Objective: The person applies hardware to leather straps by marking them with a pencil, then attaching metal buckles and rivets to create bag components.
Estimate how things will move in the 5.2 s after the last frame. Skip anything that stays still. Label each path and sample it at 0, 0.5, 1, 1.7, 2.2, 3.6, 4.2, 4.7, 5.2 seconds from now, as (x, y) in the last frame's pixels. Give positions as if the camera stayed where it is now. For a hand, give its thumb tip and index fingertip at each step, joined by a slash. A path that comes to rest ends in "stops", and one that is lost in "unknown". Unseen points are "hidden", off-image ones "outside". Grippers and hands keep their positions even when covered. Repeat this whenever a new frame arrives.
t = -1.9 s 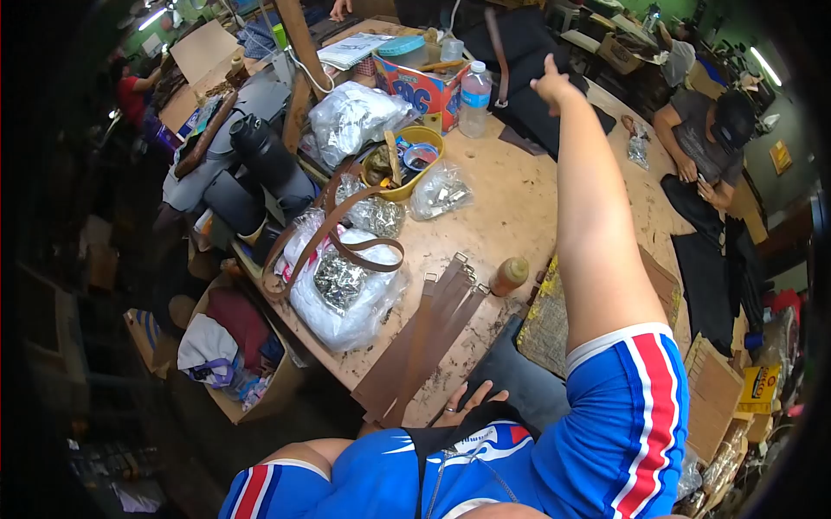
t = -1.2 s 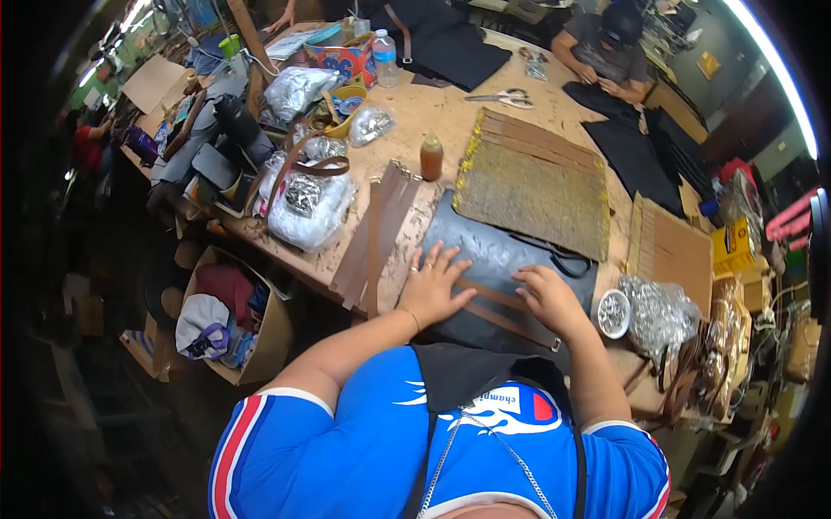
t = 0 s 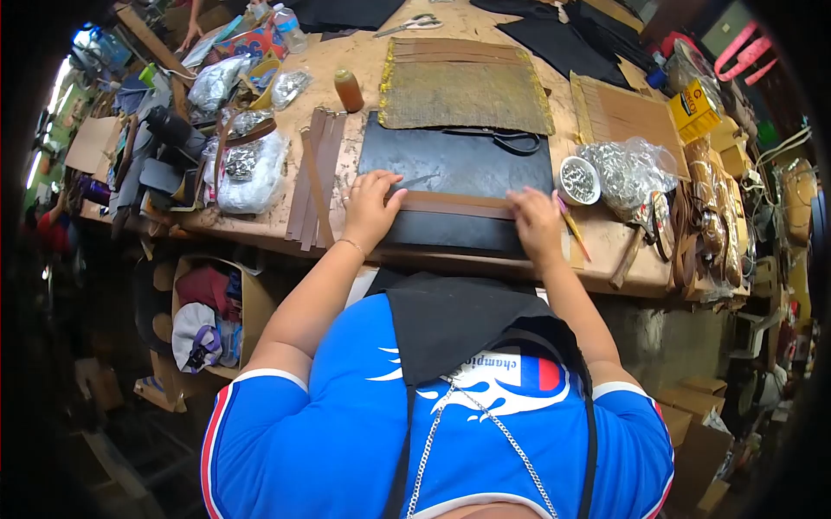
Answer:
brown leather strap with buckle: (452, 209) (467, 212) (467, 212) (469, 209) (458, 202) stops
plain brown leather strap: (453, 200) (472, 198) (472, 192) (469, 191) (454, 185) (456, 190) stops
left hand: (397, 190)/(396, 178) (403, 200)/(403, 189) (409, 190)/(409, 176) (436, 200)/(433, 194) (323, 341)/(323, 335) (400, 187)/(396, 176) (412, 198)/(411, 184) (412, 198)/(410, 183) unknown
right hand: (517, 209)/(509, 196) (545, 213)/(543, 207) (542, 218)/(546, 207) (537, 212)/(539, 211) (583, 353)/(572, 348) (519, 218)/(524, 209) (522, 208)/(523, 200) stops

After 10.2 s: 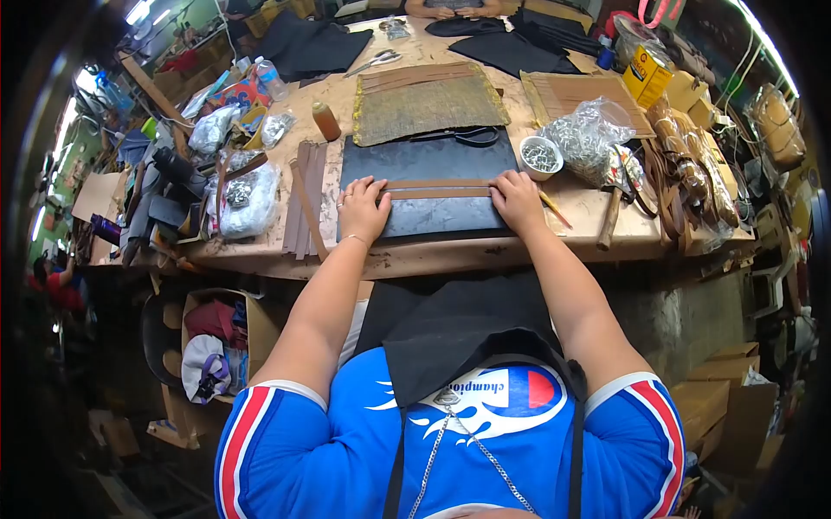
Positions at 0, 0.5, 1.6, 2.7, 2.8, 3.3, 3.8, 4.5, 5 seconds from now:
brown leather strap with buckle: (438, 193) (435, 193) (431, 170) (426, 168) (426, 168) (401, 179) (461, 164) (426, 172) (420, 173)
plain brown leather strap: (438, 183) (435, 181) (430, 159) (424, 160) (424, 160) (407, 163) (383, 163) (428, 188) (419, 186)
left hand: (386, 197)/(381, 181) (383, 195)/(383, 182) (387, 164)/(383, 157) (402, 189)/(394, 166) (402, 189)/(394, 166) (459, 160)/(461, 153) (458, 160)/(457, 156) (379, 192)/(374, 183) (343, 196)/(339, 181)
right hand: (493, 190)/(495, 186) (486, 193)/(491, 183) (567, 30)/outside (543, 155)/(546, 153) (543, 163)/(544, 160) (540, 162)/(540, 160) (509, 185)/(505, 177) (493, 171)/(494, 165) (494, 173)/(498, 163)

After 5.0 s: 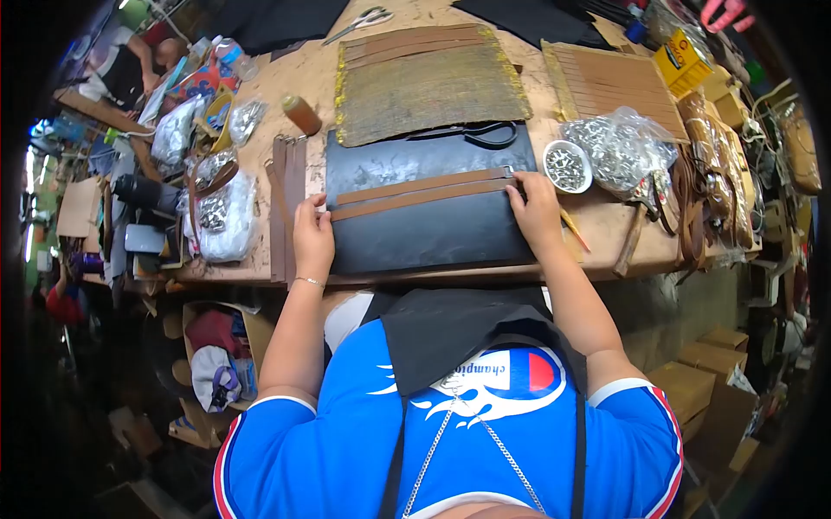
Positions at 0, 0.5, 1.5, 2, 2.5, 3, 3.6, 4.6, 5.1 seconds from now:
left hand: (331, 214)/(323, 196) (340, 214)/(330, 193) (484, 190)/(482, 177) (486, 190)/(485, 183) (487, 190)/(485, 183) (487, 191)/(484, 185) (488, 191)/(484, 185) (477, 190)/(486, 182) (478, 190)/(486, 182)

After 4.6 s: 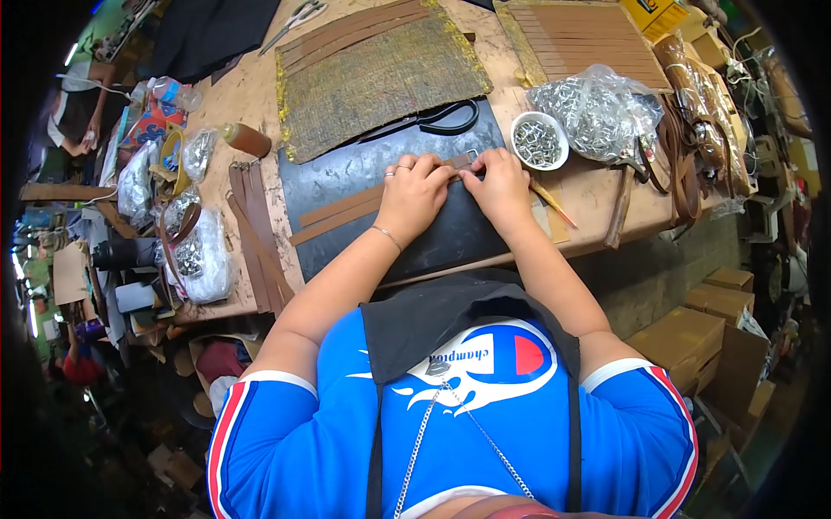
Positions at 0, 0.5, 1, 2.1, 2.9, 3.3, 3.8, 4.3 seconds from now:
small metal buckle: (460, 175) (464, 176) (470, 173) (470, 171) hidden hidden hidden (480, 168)
right hand: (465, 176)/(478, 168) (466, 176)/(477, 165) (473, 176)/(481, 169) (475, 176)/(480, 167) (477, 185)/(472, 171) (474, 187)/(469, 172) (472, 189)/(465, 173) (484, 176)/(482, 161)

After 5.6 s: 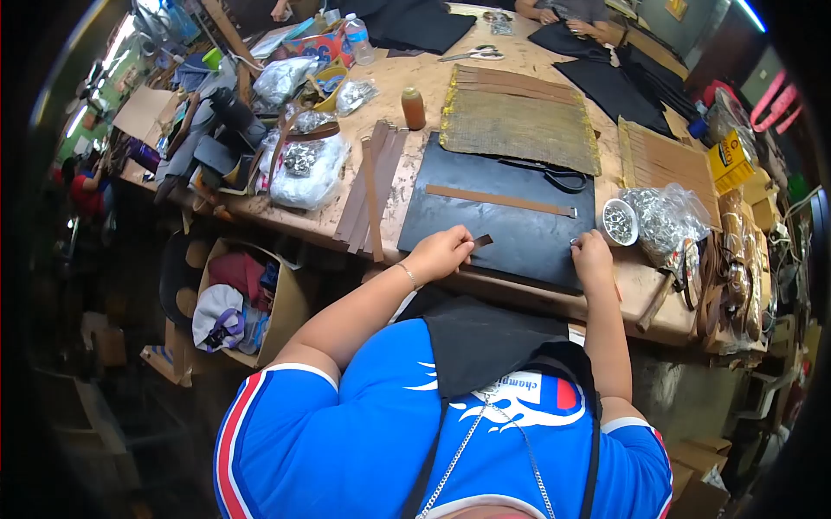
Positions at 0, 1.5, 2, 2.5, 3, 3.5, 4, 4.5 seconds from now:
plain brown leather strap: (478, 244) (465, 252) (425, 257) (383, 268) (388, 264) (398, 264) (402, 269) (405, 259)
small metal buckle: (574, 243) (471, 248) (452, 238) (425, 234) (427, 229) (436, 229) (440, 233) (465, 214)
left hand: (472, 245)/(468, 248) (462, 253)/(455, 264) (410, 270)/(405, 283) (366, 284)/(366, 294) (372, 279)/(370, 290) (384, 281)/(381, 291) (385, 288)/(387, 291) (384, 279)/(382, 289)
right hand: (574, 246)/(579, 246) (473, 251)/(471, 248) (450, 240)/(452, 240) (422, 234)/(425, 233) (425, 231)/(428, 231) (435, 230)/(438, 229) (437, 233)/(443, 232) (464, 216)/(469, 215)

